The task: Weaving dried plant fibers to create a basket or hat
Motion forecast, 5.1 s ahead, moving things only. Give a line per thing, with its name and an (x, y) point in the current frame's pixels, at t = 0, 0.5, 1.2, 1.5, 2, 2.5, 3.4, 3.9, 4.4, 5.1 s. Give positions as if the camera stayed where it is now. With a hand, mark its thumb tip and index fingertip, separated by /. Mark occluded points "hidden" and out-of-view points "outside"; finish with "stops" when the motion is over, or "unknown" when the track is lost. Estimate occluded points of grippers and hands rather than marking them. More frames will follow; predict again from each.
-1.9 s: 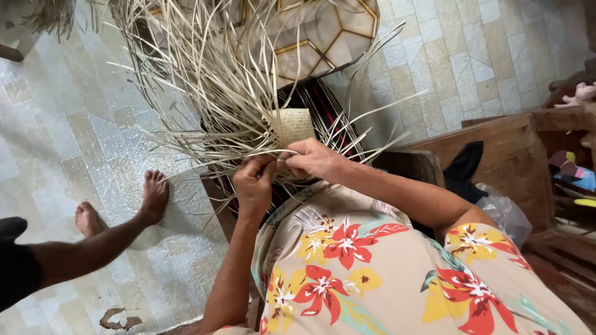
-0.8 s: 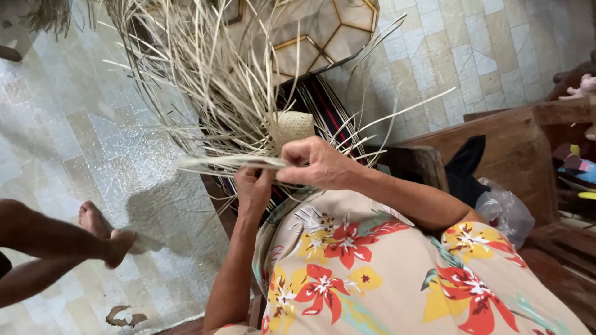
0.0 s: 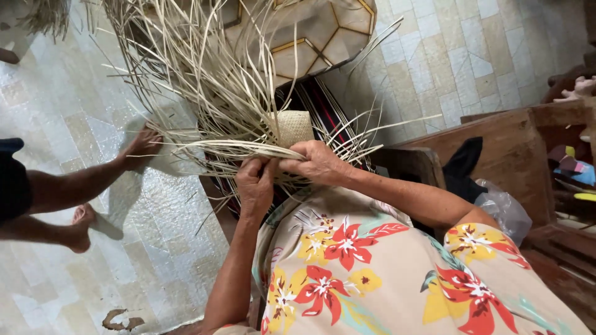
left hand: (268, 156)/(273, 161) (274, 158)/(273, 170) (269, 155)/(275, 166) (274, 157)/(274, 168) (271, 156)/(272, 172) (270, 157)/(270, 170) (269, 154)/(272, 166) (266, 149)/(271, 165) (277, 141)/(274, 136) (254, 152)/(251, 157)
right hand: (280, 167)/(289, 169) (278, 157)/(268, 159) (279, 174)/(282, 173) (282, 165)/(296, 167) (286, 164)/(280, 165) (281, 153)/(283, 154) (295, 168)/(304, 167) (285, 210)/(272, 205) (295, 180)/(298, 178) (299, 175)/(296, 175)

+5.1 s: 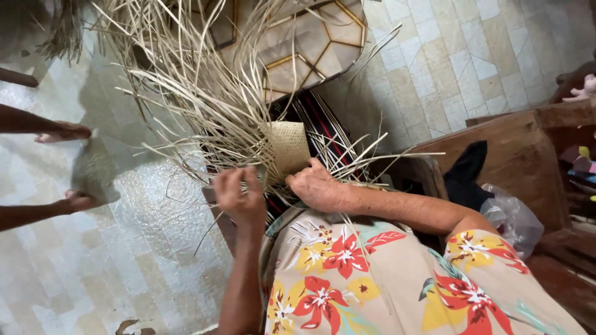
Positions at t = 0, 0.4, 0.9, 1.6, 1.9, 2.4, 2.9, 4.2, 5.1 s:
partly woven straw piece with loose fiber ends: (286, 148) (283, 146) (277, 138) (284, 147) (279, 141) (282, 146) (278, 148) (280, 148) (277, 143)
left hand: (248, 166)/(246, 171) (278, 160)/(274, 168) (264, 158)/(264, 161) (269, 153)/(270, 168) (264, 182)/(263, 195) (266, 164)/(259, 169) (260, 175)/(262, 179) (264, 174)/(269, 176) (267, 173)/(270, 171)
right hand: (296, 185)/(293, 185) (285, 184)/(287, 177) (270, 161)/(261, 155) (253, 261)/(261, 255) (280, 164)/(270, 149) (281, 178)/(291, 172) (279, 180)/(279, 177) (280, 185)/(278, 187) (271, 173)/(263, 168)

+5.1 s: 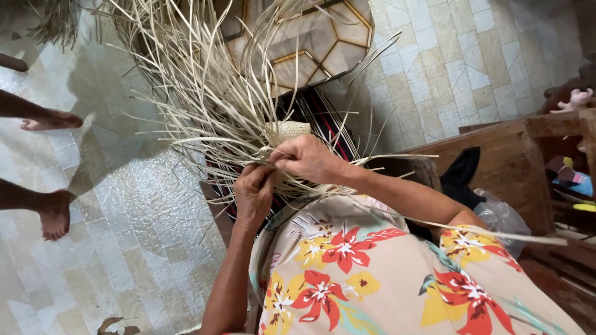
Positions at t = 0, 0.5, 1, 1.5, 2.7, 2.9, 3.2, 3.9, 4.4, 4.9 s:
partly woven straw piece with loose fiber ends: (284, 137) (287, 143) (287, 141) (287, 142) (288, 142) (288, 143) (288, 142) (284, 138) (284, 138) (293, 148)
right hand: (277, 167)/(269, 161) (280, 180)/(283, 177) (287, 177)/(289, 174) (290, 177)/(287, 178) (295, 175)/(302, 174) (287, 173)/(300, 175) (297, 168)/(285, 171) (278, 157)/(275, 157) (273, 160)/(281, 162) (327, 144)/(332, 123)

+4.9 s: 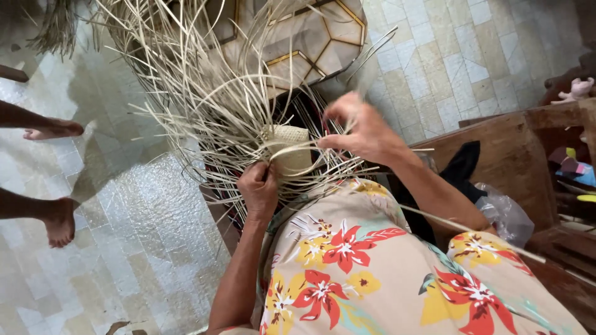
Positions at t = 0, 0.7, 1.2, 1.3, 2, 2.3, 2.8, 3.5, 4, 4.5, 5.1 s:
partly woven straw piece with loose fiber ends: (286, 149) (289, 144) (287, 146) (287, 145) (280, 135) (277, 134) (279, 133) (287, 141) (279, 140) (281, 142) (279, 136)
left hand: (269, 160)/(272, 171) (280, 154)/(269, 151) (208, 86)/(166, 81) (208, 110)/(181, 110) (278, 150)/(270, 155) (269, 152)/(267, 158) (270, 155)/(270, 156) (267, 142)/(268, 165) (313, 195)/(310, 204) (256, 162)/(256, 164) (260, 167)/(261, 167)
right hand: (318, 144)/(323, 123) (298, 181)/(298, 180) (296, 181)/(297, 180) (295, 179)/(296, 178) (276, 155)/(268, 151) (273, 151)/(260, 149) (273, 157)/(271, 151) (252, 266)/(258, 261) (286, 151)/(285, 144) (281, 171)/(286, 170) (251, 167)/(254, 165)

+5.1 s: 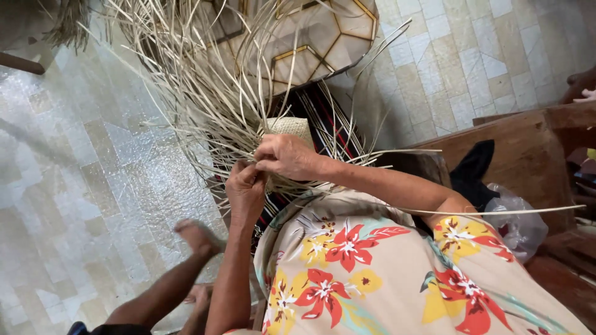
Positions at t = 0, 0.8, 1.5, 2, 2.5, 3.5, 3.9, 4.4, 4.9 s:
left hand: (265, 165)/(267, 165) (269, 167)/(273, 167) (274, 167)/(276, 166) (270, 164)/(276, 164) (273, 165)/(277, 173) (277, 162)/(280, 165) (269, 160)/(276, 166) (272, 160)/(276, 167) (273, 157)/(270, 173)
right hand: (256, 165)/(259, 163) (285, 175)/(284, 179) (284, 171)/(268, 171) (283, 179)/(283, 175) (290, 172)/(303, 183) (278, 164)/(274, 155) (288, 177)/(290, 176) (291, 174)/(306, 176) (282, 163)/(272, 163)

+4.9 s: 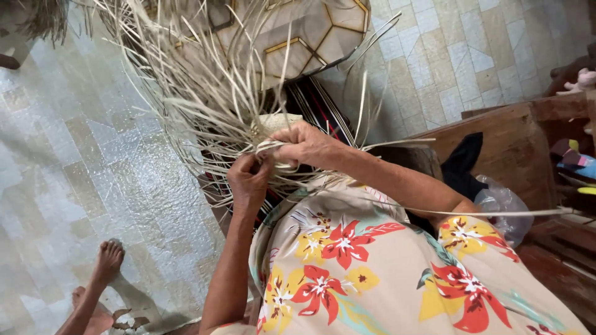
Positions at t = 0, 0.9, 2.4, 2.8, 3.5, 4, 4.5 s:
partly woven straw piece with loose fiber ends: (278, 133) (280, 138) (286, 143) (286, 142) (281, 136) (281, 136) (278, 133)
left hand: (266, 153)/(263, 169) (267, 155)/(269, 159) (250, 135)/(254, 143) (214, 137)/(210, 145) (269, 154)/(265, 161) (275, 150)/(270, 155) (265, 150)/(263, 155)
right hand: (276, 159)/(265, 159) (265, 152)/(256, 142) (298, 185)/(299, 183) (296, 182)/(296, 179) (282, 158)/(280, 153) (281, 162)/(269, 147) (269, 152)/(267, 148)

